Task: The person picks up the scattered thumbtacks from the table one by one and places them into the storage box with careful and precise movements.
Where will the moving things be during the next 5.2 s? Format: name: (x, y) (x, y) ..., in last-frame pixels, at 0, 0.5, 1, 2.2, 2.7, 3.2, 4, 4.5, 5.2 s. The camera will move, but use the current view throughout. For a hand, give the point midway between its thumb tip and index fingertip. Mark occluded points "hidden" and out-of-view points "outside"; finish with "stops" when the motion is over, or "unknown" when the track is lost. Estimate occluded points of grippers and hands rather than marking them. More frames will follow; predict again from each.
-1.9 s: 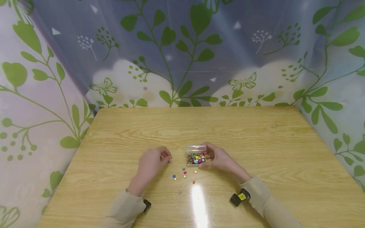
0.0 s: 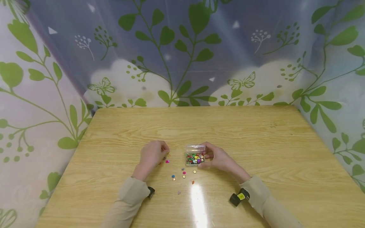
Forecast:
left hand: (168, 149) (168, 149) (172, 150) (171, 146) (170, 152) (173, 151) (188, 153) (170, 149) (165, 155)

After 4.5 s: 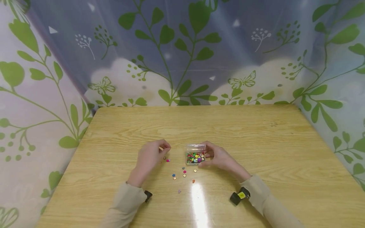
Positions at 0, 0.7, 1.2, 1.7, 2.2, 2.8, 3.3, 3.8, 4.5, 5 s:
green thumbtack: (165, 158) (165, 157) (172, 157) (190, 155) hidden hidden hidden hidden hidden hidden
left hand: (171, 148) (166, 154) (173, 153) (189, 153) (183, 150) (163, 158) (162, 156) (176, 153) (191, 151) (175, 147)

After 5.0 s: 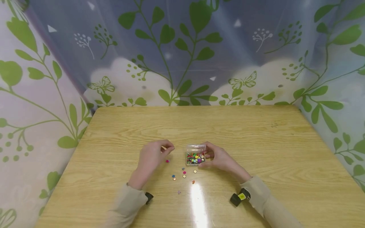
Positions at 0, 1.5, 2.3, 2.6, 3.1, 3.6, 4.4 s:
magenta thumbtack: (167, 161) (167, 161) hidden hidden (168, 161) (169, 161) (174, 158)
red thumbtack: hidden (162, 159) (189, 155) hidden hidden hidden hidden
left hand: (175, 147) (163, 156) (189, 152) (180, 149) (171, 157) (170, 159) (174, 155)

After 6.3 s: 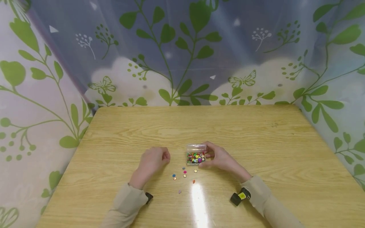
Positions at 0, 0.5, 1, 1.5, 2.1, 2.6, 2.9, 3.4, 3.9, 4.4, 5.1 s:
orange thumbtack: (167, 161) (182, 158) (192, 155) hidden hidden hidden hidden hidden hidden hidden hidden
left hand: (170, 158) (182, 156) (192, 152) (179, 148) (161, 158) (163, 156) (171, 156) (189, 153) (192, 149) (178, 162) (177, 169)

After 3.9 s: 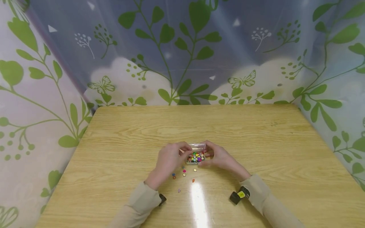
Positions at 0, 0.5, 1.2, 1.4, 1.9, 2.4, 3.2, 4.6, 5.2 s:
blue thumbtack: (173, 174) (173, 174) (174, 173) (175, 171) (184, 162) (194, 154) hidden hidden hidden
teal thumbtack: (183, 167) (183, 167) (183, 167) (183, 167) (183, 167) (183, 167) (183, 167) (194, 152) hidden
left hand: (191, 150) (177, 162) (175, 169) (176, 166) (185, 157) (194, 150) (183, 164) (194, 150) (187, 162)

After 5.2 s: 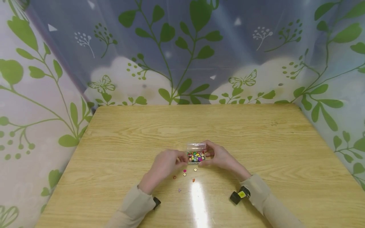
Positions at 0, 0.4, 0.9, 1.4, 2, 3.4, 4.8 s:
pink thumbtack: (185, 170) (185, 171) (189, 160) (198, 152) hidden hidden hidden
orange-rimmed brass thumbtack: (175, 177) (175, 177) (175, 177) (175, 177) (175, 177) (182, 164) hidden
left hand: (187, 162) (186, 169) (188, 159) (197, 151) (185, 160) (182, 161) (187, 178)

